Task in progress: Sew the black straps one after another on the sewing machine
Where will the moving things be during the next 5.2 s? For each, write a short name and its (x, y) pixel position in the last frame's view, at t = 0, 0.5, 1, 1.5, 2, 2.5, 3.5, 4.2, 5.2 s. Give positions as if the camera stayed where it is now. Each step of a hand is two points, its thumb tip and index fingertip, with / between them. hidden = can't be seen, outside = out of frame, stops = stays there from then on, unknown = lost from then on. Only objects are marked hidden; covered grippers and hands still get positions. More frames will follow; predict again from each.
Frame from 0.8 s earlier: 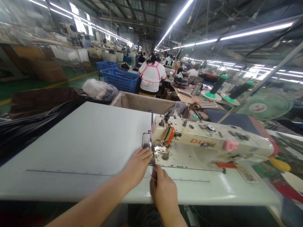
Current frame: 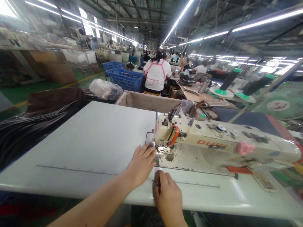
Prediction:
black strap: (156, 117) (156, 116) (156, 116) (142, 119) (135, 122) (131, 129) (139, 143) (131, 150) (123, 147)
small thread snips: (156, 183) (156, 184) (155, 185) (154, 184) (154, 185) (154, 185) (173, 191) outside outside
left hand: (154, 160)/(158, 152) (151, 153)/(157, 148) (156, 141)/(162, 136) (154, 142)/(159, 137) (150, 145)/(152, 146) (149, 151)/(151, 151) (152, 172)/(156, 157) (156, 179)/(157, 162) (155, 174)/(155, 164)
right hand: (160, 181)/(157, 174) (161, 183)/(157, 173) (161, 185)/(156, 176) (160, 185)/(157, 175) (160, 184)/(157, 175) (160, 185)/(156, 174) (168, 182)/(162, 181) outside outside

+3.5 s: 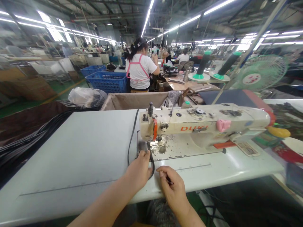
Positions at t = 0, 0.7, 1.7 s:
black strap: (130, 144) (123, 153) (114, 151)
small thread snips: (168, 180) (225, 219) outside
left hand: (148, 167)/(150, 152) (153, 173)/(152, 157) (151, 168)/(151, 159)
right hand: (162, 172)/(157, 173) (218, 201)/(209, 206) outside

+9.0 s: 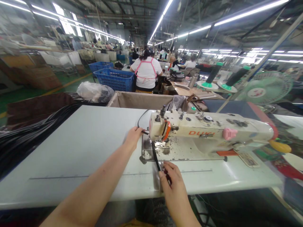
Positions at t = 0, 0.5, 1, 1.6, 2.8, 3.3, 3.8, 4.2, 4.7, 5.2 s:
black strap: (141, 117) (124, 124) (117, 130) (116, 131) (55, 139) (56, 139) (66, 129) stops
black strap: (157, 161) (154, 152) (154, 152) (154, 147) hidden hidden hidden (153, 148) (153, 149) (152, 146)
small thread snips: (166, 174) (142, 159) (133, 155) (152, 170) hidden hidden hidden (156, 171) (164, 171) (166, 170)
left hand: (143, 127)/(143, 131) (130, 142)/(129, 143) (121, 157)/(120, 156) (99, 157)/(101, 153) outside outside (83, 155)/(91, 149) (151, 164)/(155, 153) (158, 171)/(157, 154) (158, 173)/(156, 153)
right hand: (162, 171)/(160, 164) (143, 154)/(139, 163) (134, 149)/(131, 161) (159, 168)/(156, 155) unknown

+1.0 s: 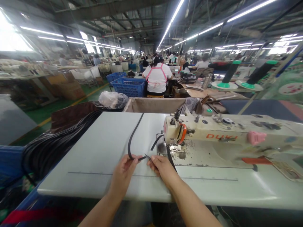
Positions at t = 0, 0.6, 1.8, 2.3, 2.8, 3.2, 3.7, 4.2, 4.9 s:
black strap: (133, 134) (131, 135) (82, 142) (83, 141) (91, 133) stops
black strap: (169, 154) (169, 151) hidden hidden hidden (168, 152) (168, 153) (167, 150) (165, 135)
small thread snips: (149, 158) (168, 174) hidden hidden hidden (172, 176) (181, 176) (183, 175) (184, 177)
left hand: (138, 159)/(137, 158) (119, 159)/(120, 155) (23, 205)/(15, 207) (18, 200)/(16, 201) (105, 156)/(112, 150) (167, 169)/(170, 158) (174, 176)/(172, 158) (175, 178)/(171, 157) (173, 173)/(170, 157)
right hand: (150, 152)/(148, 164) (175, 174)/(172, 159) unknown

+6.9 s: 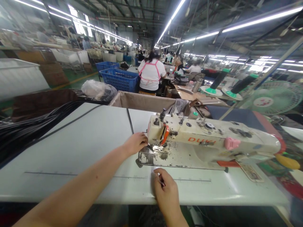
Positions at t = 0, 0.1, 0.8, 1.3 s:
black strap: (130, 122) (130, 122) (131, 127) (139, 133)
left hand: (147, 143)/(148, 143) (145, 144)/(147, 144) (145, 150)/(146, 151) (147, 160)/(150, 157)

